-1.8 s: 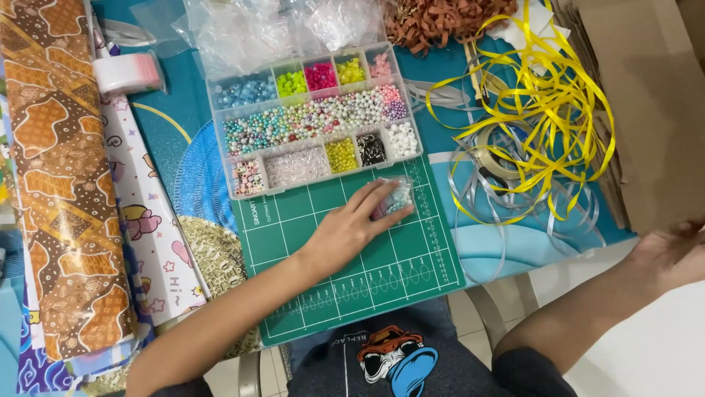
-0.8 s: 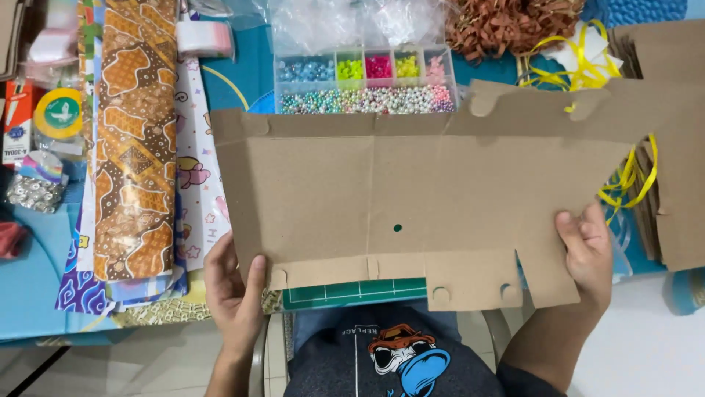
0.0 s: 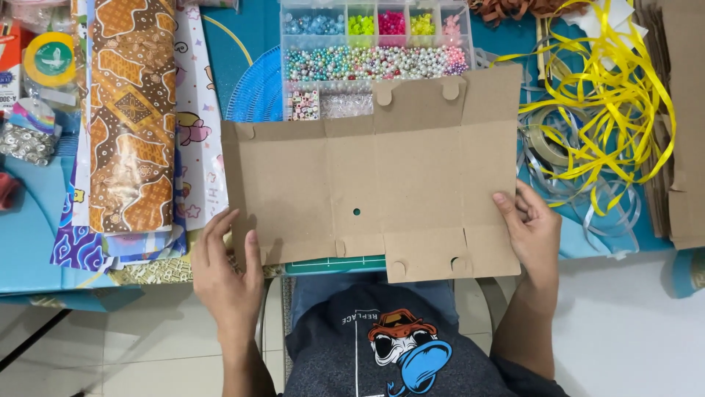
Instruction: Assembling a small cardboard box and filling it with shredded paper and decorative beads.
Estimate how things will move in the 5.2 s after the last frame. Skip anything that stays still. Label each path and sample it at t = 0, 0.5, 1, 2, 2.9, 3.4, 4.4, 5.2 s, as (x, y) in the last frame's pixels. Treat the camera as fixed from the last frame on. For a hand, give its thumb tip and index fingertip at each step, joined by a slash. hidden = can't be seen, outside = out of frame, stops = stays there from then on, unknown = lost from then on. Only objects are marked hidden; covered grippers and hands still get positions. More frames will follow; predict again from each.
brown cardboard box blank: (374, 185) (366, 186) (360, 182) (365, 189) (363, 182) (361, 186) (370, 185) (375, 186)
left hand: (248, 231)/(236, 215) (413, 299)/(413, 234) (394, 225)/(391, 220) (433, 246)/(429, 208) (455, 248)/(450, 212) (443, 242)/(448, 214) (355, 241)/(343, 240) (388, 258)/(385, 235)
right hand: (498, 197)/(503, 178) (498, 240)/(508, 204) (476, 283)/(473, 234) (480, 209)/(493, 188) (437, 257)/(474, 197) (425, 284)/(457, 215) (424, 238)/(408, 211) (428, 231)/(416, 212)

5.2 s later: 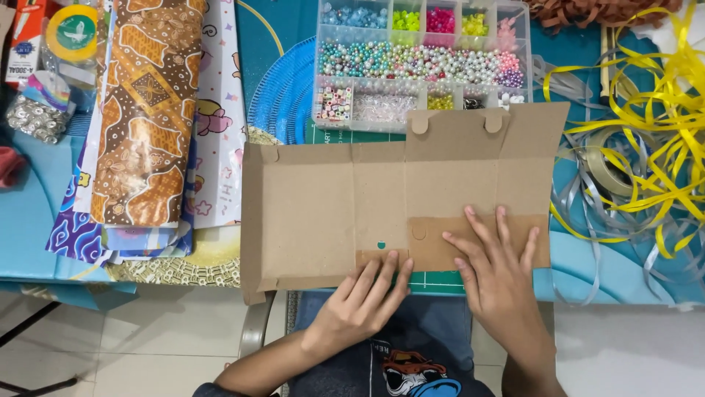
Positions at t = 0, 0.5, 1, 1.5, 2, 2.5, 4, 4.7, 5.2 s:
left hand: (409, 287)/(409, 262) (399, 278)/(409, 257) (388, 275)/(383, 268) (343, 261)/(332, 253) (332, 291)/(322, 264) (280, 253)/(256, 259) (262, 188)/(269, 173) (276, 194)/(297, 166) (373, 278)/(322, 168)
right hand: (457, 261)/(444, 237) (441, 267)/(445, 247) (398, 318)/(388, 259) (395, 318)/(388, 259) (392, 316)/(388, 259) (389, 315)/(384, 258) (342, 319)/(324, 263) (343, 316)/(325, 264) (381, 271)/(357, 260)

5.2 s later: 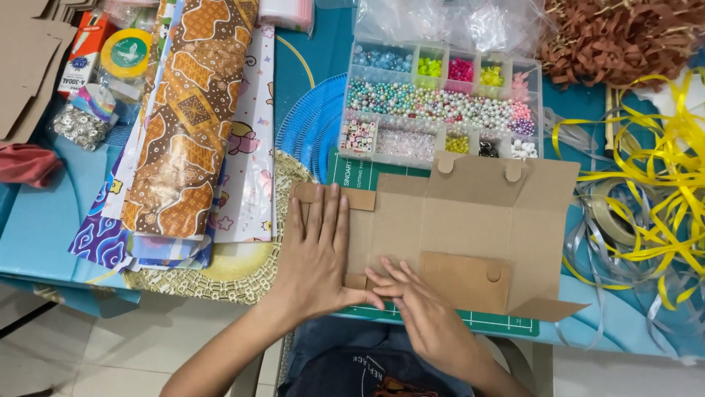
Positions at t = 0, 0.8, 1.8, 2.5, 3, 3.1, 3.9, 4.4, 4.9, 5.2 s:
brown cardboard box blank: (421, 243) (420, 241) (421, 248) (419, 250) (421, 248) (420, 248) (423, 252) (424, 255) (403, 263) (404, 262)
left hand: (385, 307)/(346, 197) (409, 283)/(355, 197) (442, 282)/(389, 200) (446, 273)/(403, 200) (447, 275)/(426, 205) (447, 276)/(425, 206) (463, 285)/(437, 213) (463, 286)/(463, 224) (437, 288)/(435, 228) (439, 284)/(443, 231)
right hand: (395, 301)/(372, 288) (444, 275)/(429, 266) (406, 233)/(400, 199) (413, 232)/(404, 220) (463, 203)/(471, 163) (455, 236)/(450, 199) (452, 342)/(431, 245) (559, 198)/(562, 171) (551, 238)/(547, 226) (486, 244)/(475, 216)

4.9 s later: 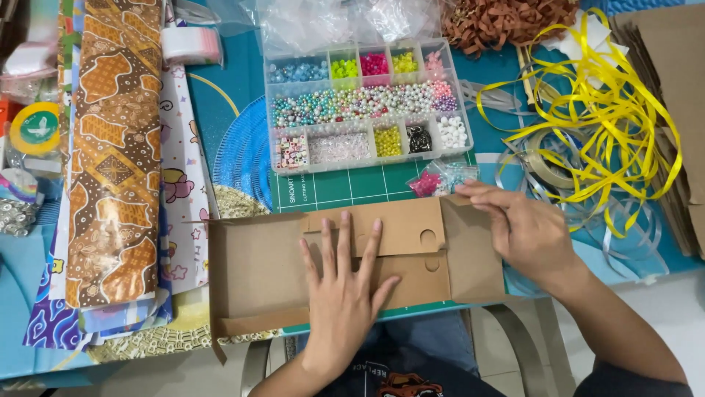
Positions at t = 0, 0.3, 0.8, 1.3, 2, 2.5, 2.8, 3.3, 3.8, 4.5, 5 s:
brown cardboard box blank: (358, 262) (361, 261) (357, 256) (342, 258) (349, 260) (360, 259) (357, 256) (353, 259) (351, 255) (345, 257) (328, 263)
left hand: (400, 276)/(380, 221) (401, 273)/(389, 222) (402, 274)/(386, 221) (400, 272)/(383, 219) (405, 272)/(401, 233) (410, 272)/(440, 237) (445, 283)/(432, 231) (468, 307)/(446, 233) (464, 303)/(443, 238) (456, 298)/(447, 245) (453, 314)/(443, 267)
right hand: (484, 204)/(478, 194) (430, 225)/(415, 201) (503, 182)/(486, 179) (446, 191)/(435, 184) (467, 171)/(452, 166) (482, 210)/(459, 202) (465, 254)/(454, 221) (490, 281)/(499, 227) (476, 243)/(478, 214) (477, 258)/(460, 222) (411, 284)/(402, 217)

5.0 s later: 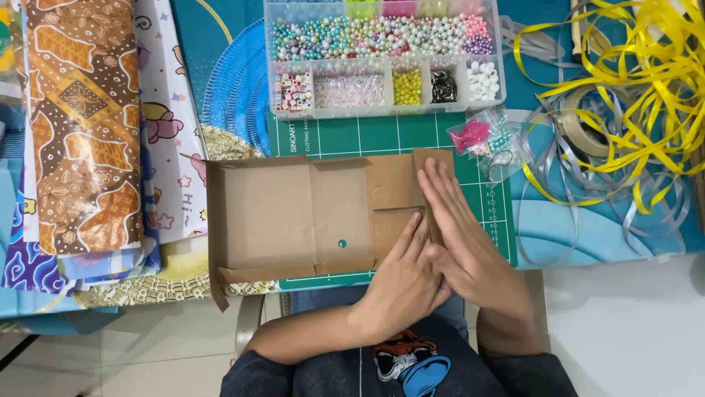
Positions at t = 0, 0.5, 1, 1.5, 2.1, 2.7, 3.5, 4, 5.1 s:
left hand: (461, 278)/(455, 229) (401, 282)/(391, 243) (393, 261)/(343, 161) (362, 264)/(338, 189) (296, 273)/(273, 164) (204, 182)/(140, 145) (258, 271)/(197, 182) (178, 265)/(216, 192) (196, 255)/(216, 190)
right hand: (428, 248)/(420, 172) (392, 217)/(409, 162) (375, 255)/(384, 177) (355, 275)/(332, 177) (348, 278)/(320, 184) (333, 279)/(296, 184) stops

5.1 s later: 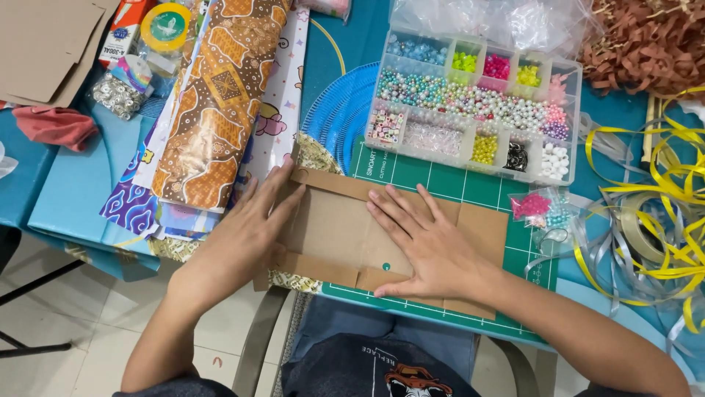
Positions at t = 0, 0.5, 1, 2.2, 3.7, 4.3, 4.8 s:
brown cardboard box blank: (391, 240) (394, 241) (397, 239) (411, 249) (420, 245) (420, 239) (426, 249)
left hand: (265, 238)/(305, 188) (280, 252)/(318, 189) (301, 201)/(311, 186) (338, 185)/(325, 172) (423, 304)/(439, 238) (445, 298)/(463, 273) (442, 278)/(436, 257)
right hand: (372, 296)/(367, 203) (371, 296)/(366, 203) (373, 297)/(365, 207) (386, 304)/(380, 216) (468, 202)/(459, 183) (449, 233)/(439, 227) (435, 242)/(436, 237)

